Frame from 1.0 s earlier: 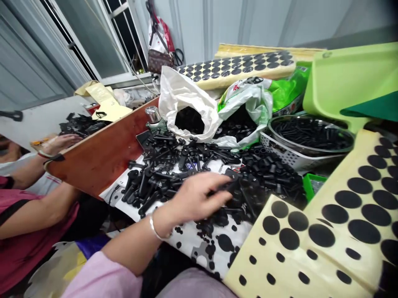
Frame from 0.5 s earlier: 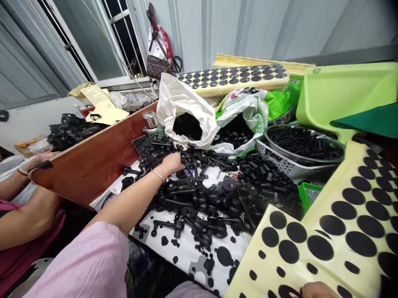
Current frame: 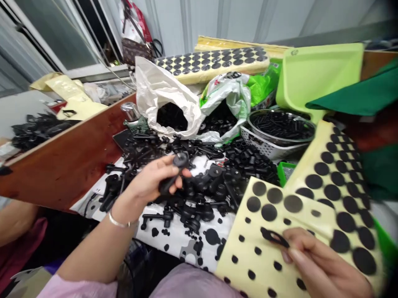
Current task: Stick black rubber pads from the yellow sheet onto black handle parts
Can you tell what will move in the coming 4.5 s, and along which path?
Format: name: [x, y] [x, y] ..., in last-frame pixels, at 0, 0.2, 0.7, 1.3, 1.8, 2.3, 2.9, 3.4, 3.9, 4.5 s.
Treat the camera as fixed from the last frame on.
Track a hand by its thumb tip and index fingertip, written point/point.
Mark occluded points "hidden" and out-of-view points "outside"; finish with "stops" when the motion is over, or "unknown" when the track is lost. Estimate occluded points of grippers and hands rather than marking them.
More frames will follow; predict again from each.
black handle part with round head: [174, 171] [233, 230] [254, 242] [255, 240] [253, 239] [252, 240] [249, 235] [249, 242] [248, 241] [247, 238]
black round rubber pad: [274, 238] [291, 225] [277, 243] [268, 239] [265, 237] [263, 236] [264, 253] [265, 243] [262, 241] [260, 239]
left hand: [182, 170]/[185, 166] [245, 232]/[241, 210] [274, 257]/[264, 223] [275, 258]/[268, 222] [267, 247]/[265, 224] [261, 256]/[263, 224] [260, 248]/[257, 220] [257, 255]/[264, 227] [257, 263]/[268, 227] [261, 250]/[264, 223]
right hand: [287, 240]/[293, 253] [308, 233]/[305, 239] [294, 243]/[295, 257] [281, 239]/[291, 258] [275, 237]/[281, 252] [272, 237]/[278, 252] [282, 264]/[286, 278] [275, 242]/[288, 262] [274, 243]/[283, 259] [270, 241]/[278, 255]

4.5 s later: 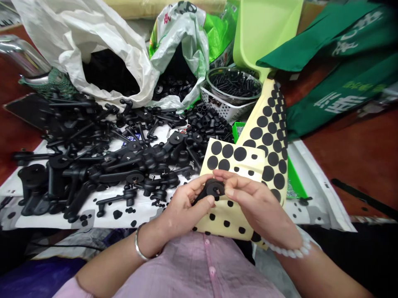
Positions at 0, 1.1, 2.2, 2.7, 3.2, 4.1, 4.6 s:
black handle part with round head: [206, 192] [207, 191] [195, 184] [194, 183] [199, 183] [206, 192] [206, 192]
black round rubber pad: [216, 190] [214, 189] [214, 202] [209, 195] [215, 200] [215, 190] [215, 190]
left hand: [216, 198]/[219, 176] [211, 195]/[214, 178] [205, 189]/[202, 166] [209, 188]/[203, 167] [207, 184]/[202, 166] [214, 205]/[214, 176] [219, 201]/[217, 177]
right hand: [223, 188]/[229, 197] [223, 187]/[223, 195] [227, 205]/[230, 216] [219, 193]/[224, 178] [233, 199]/[229, 201] [226, 184]/[227, 192] [226, 184]/[227, 192]

